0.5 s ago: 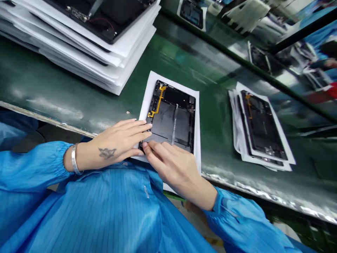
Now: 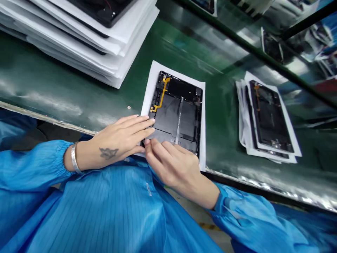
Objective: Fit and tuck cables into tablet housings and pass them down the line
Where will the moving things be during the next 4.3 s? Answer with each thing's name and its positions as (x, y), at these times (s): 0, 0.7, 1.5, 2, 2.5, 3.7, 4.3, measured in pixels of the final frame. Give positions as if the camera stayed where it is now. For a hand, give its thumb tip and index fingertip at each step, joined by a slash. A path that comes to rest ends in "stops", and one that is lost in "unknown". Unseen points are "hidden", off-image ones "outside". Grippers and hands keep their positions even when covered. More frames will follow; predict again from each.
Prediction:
thin black pry tool: hidden (208, 196) (168, 188) (196, 188) (182, 160) (193, 182) (208, 166)
left hand: (145, 150)/(153, 131) (132, 144)/(143, 138) (135, 147)/(146, 144) (144, 153)/(155, 143) (144, 153)/(151, 144) (153, 153)/(159, 147) (156, 98)/(138, 75)
right hand: (149, 148)/(148, 147) (198, 181)/(174, 156) (152, 164)/(151, 155) (171, 162)/(170, 157) (159, 148)/(153, 150) (171, 164)/(165, 161) (194, 153)/(190, 152)

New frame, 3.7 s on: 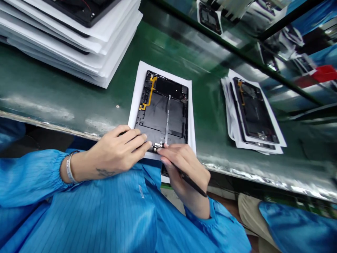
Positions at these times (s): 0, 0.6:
thin black pry tool: (184, 176) (198, 158)
left hand: (145, 149)/(151, 142) (144, 92)/(127, 70)
right hand: (163, 158)/(156, 156) (184, 145)/(180, 145)

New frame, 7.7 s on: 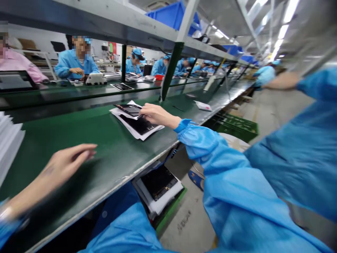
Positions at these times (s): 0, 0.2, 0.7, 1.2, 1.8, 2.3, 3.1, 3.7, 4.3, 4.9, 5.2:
black tablet housing with orange flex cable on white sheet: (130, 110) (126, 111) (93, 145) (79, 167) stops
thin black pry tool: hidden hidden (150, 146) (79, 202) (81, 199) (65, 221) (62, 223) (62, 220) (62, 232) (59, 232) (65, 219)
left hand: (96, 151)/(95, 149) (112, 111)/(119, 119) (78, 140)/(80, 140) (18, 217)/(30, 211) (42, 218)/(39, 229) (41, 216)/(44, 213) (38, 213)/(41, 211) (39, 215)/(41, 215) (37, 222)/(40, 219) (43, 209)/(42, 216) (36, 218)/(42, 212)
right hand: (145, 116)/(140, 119) (140, 114)/(135, 117) (142, 146)/(128, 140) (63, 210)/(47, 211) (70, 203)/(56, 202) (67, 204)/(51, 206) (62, 205)/(53, 215) (59, 206)/(52, 217) (61, 210)/(49, 214) (56, 207)/(51, 217) (56, 207)/(51, 219)

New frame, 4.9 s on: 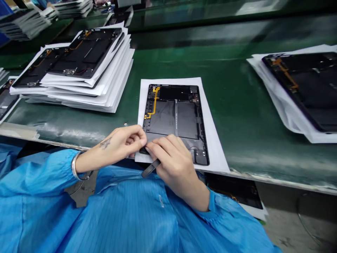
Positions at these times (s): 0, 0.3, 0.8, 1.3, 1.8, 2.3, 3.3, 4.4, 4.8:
thin black pry tool: (152, 167) (157, 161) (155, 169) (157, 166) (154, 161) (152, 162) (149, 172) hidden hidden
left hand: (145, 142)/(143, 146) (140, 145)/(145, 144) (139, 142)/(141, 144) (141, 149)/(140, 152) (140, 140)/(140, 139) (142, 141)/(141, 143) (128, 150)/(138, 144) (147, 153)/(152, 135) (145, 152)/(152, 135)
right hand: (153, 147)/(147, 151) (152, 146)/(147, 152) (154, 150)/(145, 146) (156, 149)/(147, 151) (151, 146)/(145, 150) (149, 145)/(146, 148) (146, 153)/(142, 148) (161, 151)/(146, 145) (153, 155)/(151, 152)

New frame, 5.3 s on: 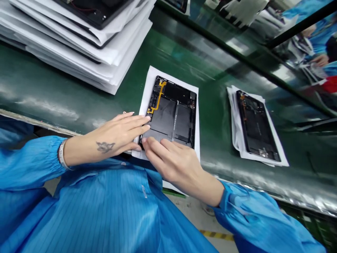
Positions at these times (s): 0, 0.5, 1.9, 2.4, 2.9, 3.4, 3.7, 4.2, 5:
thin black pry tool: hidden hidden (190, 174) (173, 156) (190, 166) (192, 164) (190, 170) (208, 184) hidden
left hand: (139, 145)/(150, 129) (138, 145)/(149, 126) (141, 158)/(152, 140) (146, 156)/(147, 141) (141, 152)/(147, 141) (153, 155)/(155, 144) (154, 154)/(154, 145) (145, 152)/(153, 147) (130, 155)/(138, 149)
right hand: (149, 151)/(146, 150) (174, 142)/(171, 127) (169, 159)/(166, 150) (154, 145)/(147, 147) (172, 152)/(165, 153) (172, 152)/(164, 153) (172, 156)/(164, 154) (190, 170)/(174, 156) (161, 147)/(146, 137)

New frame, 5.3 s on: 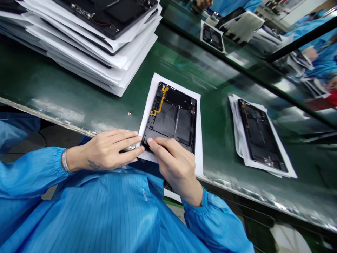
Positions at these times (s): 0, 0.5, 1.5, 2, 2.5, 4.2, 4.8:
black tablet housing with orange flex cable on white sheet: (172, 121) (172, 121) (178, 108) outside outside stops
black tablet housing with orange flex cable on white sheet: (262, 136) (262, 136) (262, 136) (262, 136) (262, 136) (177, 124) (180, 125)
thin black pry tool: hidden hidden hidden (180, 151) (265, 166) outside (189, 191)
left hand: (134, 155)/(142, 149) (132, 155)/(145, 151) (173, 79)/(162, 83) outside (149, 141)/(172, 140) (166, 110)/(166, 67) (143, 149)/(141, 149)
right hand: (158, 148)/(148, 141) (154, 148)/(145, 144) (173, 152)/(179, 145) (177, 149)/(185, 139) (269, 167)/(258, 153) outside/(262, 185) (165, 168)/(163, 164)

